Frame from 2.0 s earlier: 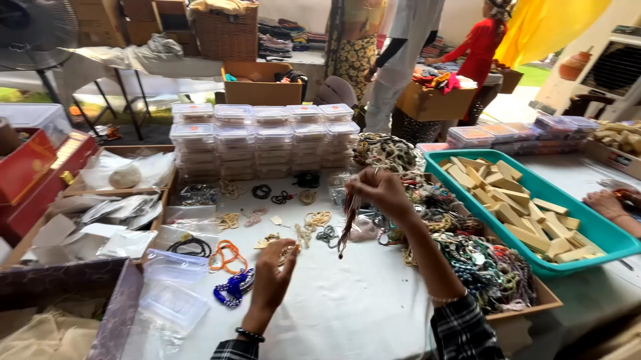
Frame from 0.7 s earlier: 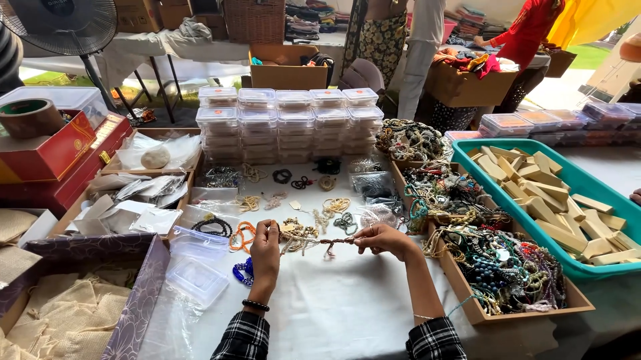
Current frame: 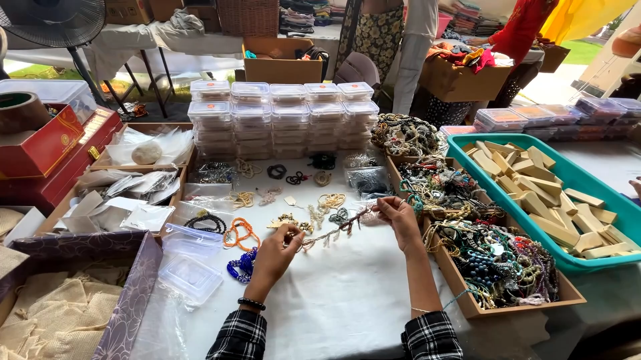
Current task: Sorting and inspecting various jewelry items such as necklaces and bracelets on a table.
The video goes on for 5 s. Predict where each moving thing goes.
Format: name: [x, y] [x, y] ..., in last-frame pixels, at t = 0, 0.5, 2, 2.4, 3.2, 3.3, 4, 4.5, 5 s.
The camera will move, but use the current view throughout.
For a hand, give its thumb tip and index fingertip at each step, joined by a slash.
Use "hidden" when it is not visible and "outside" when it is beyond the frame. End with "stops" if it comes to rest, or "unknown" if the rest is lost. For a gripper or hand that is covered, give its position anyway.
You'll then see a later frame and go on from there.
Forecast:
brown and white tasseled necklace: [340, 227] [349, 225] [361, 238] [361, 238] [343, 231] [343, 229] [342, 230] [338, 238] [342, 249]
left hand: [302, 234]/[298, 233] [308, 250]/[311, 236] [294, 242]/[299, 237] [323, 263]/[318, 249] [284, 223]/[291, 237] [279, 222]/[288, 235] [263, 214]/[277, 235] [267, 214]/[290, 225] [305, 235]/[317, 230]
right hand: [380, 199]/[379, 201] [411, 191]/[414, 187] [419, 190]/[420, 186] [417, 189]/[418, 185] [420, 191]/[417, 187] [419, 190]/[415, 187] [420, 192]/[416, 198] [404, 197]/[398, 194] [370, 209]/[365, 210]

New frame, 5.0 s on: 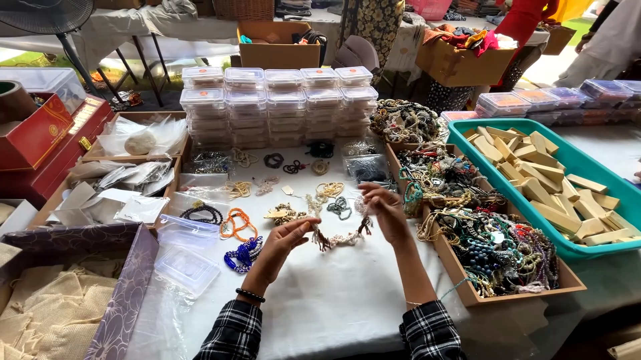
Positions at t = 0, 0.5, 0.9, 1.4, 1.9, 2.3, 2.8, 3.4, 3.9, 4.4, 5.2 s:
brown and white tasseled necklace: [343, 239] [338, 246] [368, 215] [393, 209] [400, 180] [389, 152] [393, 157] [385, 144] [390, 145] [388, 150] [384, 144]
black bead bracelet: [273, 160] [273, 160] [273, 160] [273, 160] [273, 160] [273, 160] [282, 149] [272, 142] stops
dark maroon bead strand: [293, 167] [293, 167] [293, 167] [293, 167] [300, 182] [304, 153] [297, 141] stops
small beige coiled bracelet: [319, 167] [319, 167] [319, 167] [319, 167] [319, 167] [319, 167] [319, 167] [328, 152] stops
pale pink bead bracelet: [265, 185] [265, 185] [265, 185] [265, 185] [265, 185] [265, 185] [265, 185] [265, 185] [265, 185] [270, 183] [309, 170]
left hand: [305, 225]/[317, 220] [319, 234]/[329, 234] [300, 224]/[306, 227] [312, 242]/[312, 239] [302, 192]/[305, 188] [297, 169]/[298, 168] [288, 173]/[290, 160] [322, 170]/[323, 167] [266, 190]/[275, 176] [265, 193]/[278, 183] [299, 183]/[311, 167]
right hand: [372, 199]/[366, 199] [334, 233]/[330, 230] [388, 188]/[387, 180] [422, 183]/[422, 175] [439, 143]/[436, 136] [411, 124]/[417, 117] [408, 125]/[417, 116] [404, 122]/[412, 113] [405, 124]/[414, 115] [406, 123]/[414, 114] [399, 121]/[406, 113]

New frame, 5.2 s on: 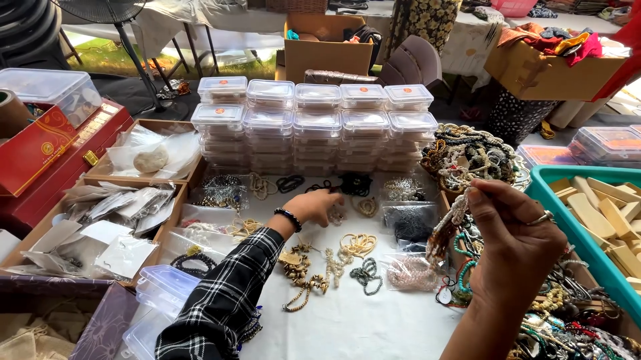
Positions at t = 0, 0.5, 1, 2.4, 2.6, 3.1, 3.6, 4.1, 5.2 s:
brown and white tasseled necklace: [446, 228] [405, 244] [352, 205] [318, 209] stops
pale pink bead bracelet: [335, 214] hidden hidden [347, 207] stops
cream looped bead necklace: [358, 245] [358, 245] [358, 245] [365, 222] [366, 222] [374, 231] stops
small pale gold bead strand: [245, 230] [245, 230] [245, 230] [254, 227] [274, 219] [298, 208] [292, 213] stops
chunky gold bead necklace with tag: [301, 274] [301, 274] [301, 274] [301, 274] [301, 274] [301, 274] [282, 259] [267, 237] [269, 236]
orange bead necklace: [241, 286] [241, 286] [241, 286] [241, 286] [241, 286] [241, 286] [241, 286] [241, 286] [281, 276]
left hand: [324, 222]/[341, 203] [380, 208]/[390, 194] [365, 196]/[365, 191] [255, 218]/[261, 215] [280, 216]/[281, 210] [305, 210]/[305, 204] [274, 255]/[276, 250] [298, 275]/[305, 262] [272, 256]/[275, 251]
right hand: [474, 192]/[488, 181] [426, 192]/[430, 180] [384, 202]/[388, 186] [372, 227]/[368, 218] [373, 225]/[369, 216] [373, 218]/[372, 202] [377, 220]/[377, 203] [376, 221]/[377, 206] [382, 215]/[385, 202]

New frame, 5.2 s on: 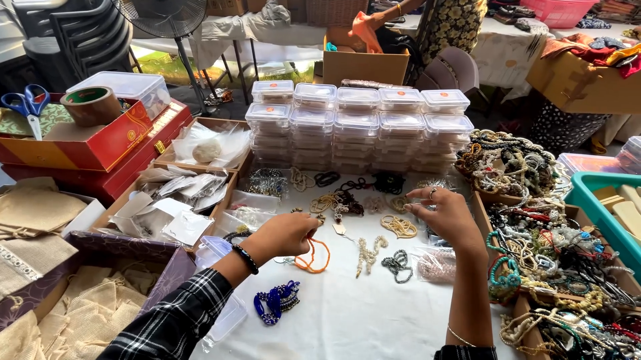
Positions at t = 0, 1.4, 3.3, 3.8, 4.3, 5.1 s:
orange bead necklace: [311, 256] [293, 263] stops
royal blue bead necklace: [275, 302] [299, 311] [334, 244] stops
ivory bead strand: [370, 254] [374, 224] [371, 241] stops
left hand: [303, 240]/[306, 235] [284, 329]/[308, 306] [396, 291]/[399, 285] [401, 304]/[406, 289] [403, 315]/[408, 298] [364, 275]/[389, 280]
right hand: [406, 207]/[409, 196] [376, 225]/[373, 214] unknown

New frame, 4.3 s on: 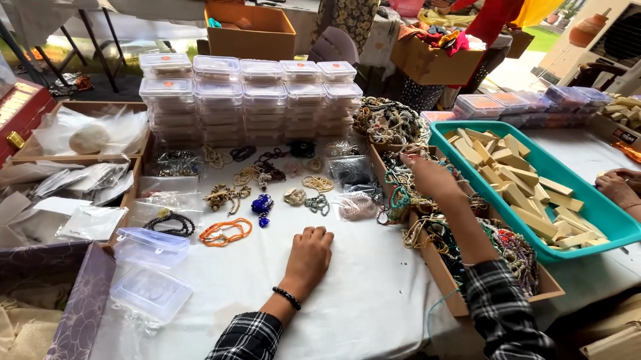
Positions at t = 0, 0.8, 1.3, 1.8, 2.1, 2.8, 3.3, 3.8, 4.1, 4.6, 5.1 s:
dark gray cord necklace: hidden [357, 93] [298, 256] [301, 256] [302, 254] [305, 254] [301, 259] hidden hidden hidden hidden
bunch of beige bead strands: hidden [382, 121] [295, 260] [298, 260] [300, 257] [303, 258] [298, 263] [296, 262] [296, 262] [290, 262] [290, 263]
tan cord necklace with red beads: hidden hidden [372, 245] [391, 229] [396, 223] [351, 162] [301, 255] [300, 255] [299, 255] [289, 258] [288, 259]
turquoise bead necklace: [399, 195] [399, 195] [399, 195] [399, 195] [399, 195] [399, 195] [399, 195] [382, 191] [394, 156] [306, 260] [306, 264]
small olive green bead bracelet: hidden hidden hidden [384, 223] [384, 223] [384, 223] [384, 223] [384, 223] [384, 223] [384, 223] [347, 234]
left hand: [329, 250]/[331, 236] [293, 224]/[314, 226] [283, 231]/[312, 236] [293, 235]/[308, 235] [293, 235]/[308, 235] [295, 233]/[315, 234] [295, 233]/[308, 232] [293, 235]/[306, 234] [291, 234]/[305, 234] [281, 227]/[305, 232] [282, 226]/[306, 232]
right hand: [423, 176]/[401, 155] [379, 78]/[376, 68] [315, 221]/[310, 201] [404, 214]/[409, 199] [415, 197]/[415, 187] [385, 107]/[391, 92] [369, 214]/[351, 181] [394, 184]/[387, 180] [401, 144]/[395, 132] [369, 193]/[351, 184] [356, 229]/[352, 222]

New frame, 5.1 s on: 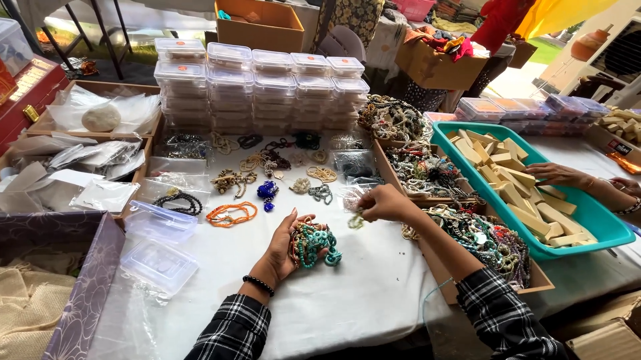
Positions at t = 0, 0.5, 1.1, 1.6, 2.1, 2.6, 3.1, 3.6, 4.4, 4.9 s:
dark gray cord necklace: hidden hidden hidden hidden hidden [284, 246] [298, 235] [341, 221] [341, 213] [342, 220]
bunch of beige bead strands: [301, 244] [304, 245] [300, 246] [247, 268] [237, 283] [293, 293] stops
tan cord necklace with red beads: [299, 240] [301, 241] [295, 242] [293, 252] [289, 267] [282, 289] stops
turquoise bead necklace: [317, 245] [322, 247] [316, 252] [251, 278] [258, 285] stops
small olive green bead bracelet: [357, 220] [305, 236] [297, 236] [240, 265] [242, 272] [252, 275] [252, 275] [252, 275] hidden hidden
thin gray bead strand: hidden hidden [352, 183] [311, 225] [301, 211] stops
left hand: [295, 209]/[316, 216] [298, 211]/[317, 216] [299, 210]/[311, 217] [254, 219]/[262, 231] [267, 239]/[266, 239] [278, 237]/[286, 217] [295, 243]/[297, 207] [275, 213]/[279, 211] [282, 239]/[275, 234] [282, 241]/[276, 236]
right hand: [364, 217]/[360, 210] [388, 190]/[387, 190] [360, 169]/[360, 165] [322, 189]/[319, 187] [311, 178]/[310, 176] [308, 213]/[305, 207] [305, 230]/[300, 225] [357, 195]/[357, 192] [365, 178]/[364, 173] [345, 196]/[344, 190]

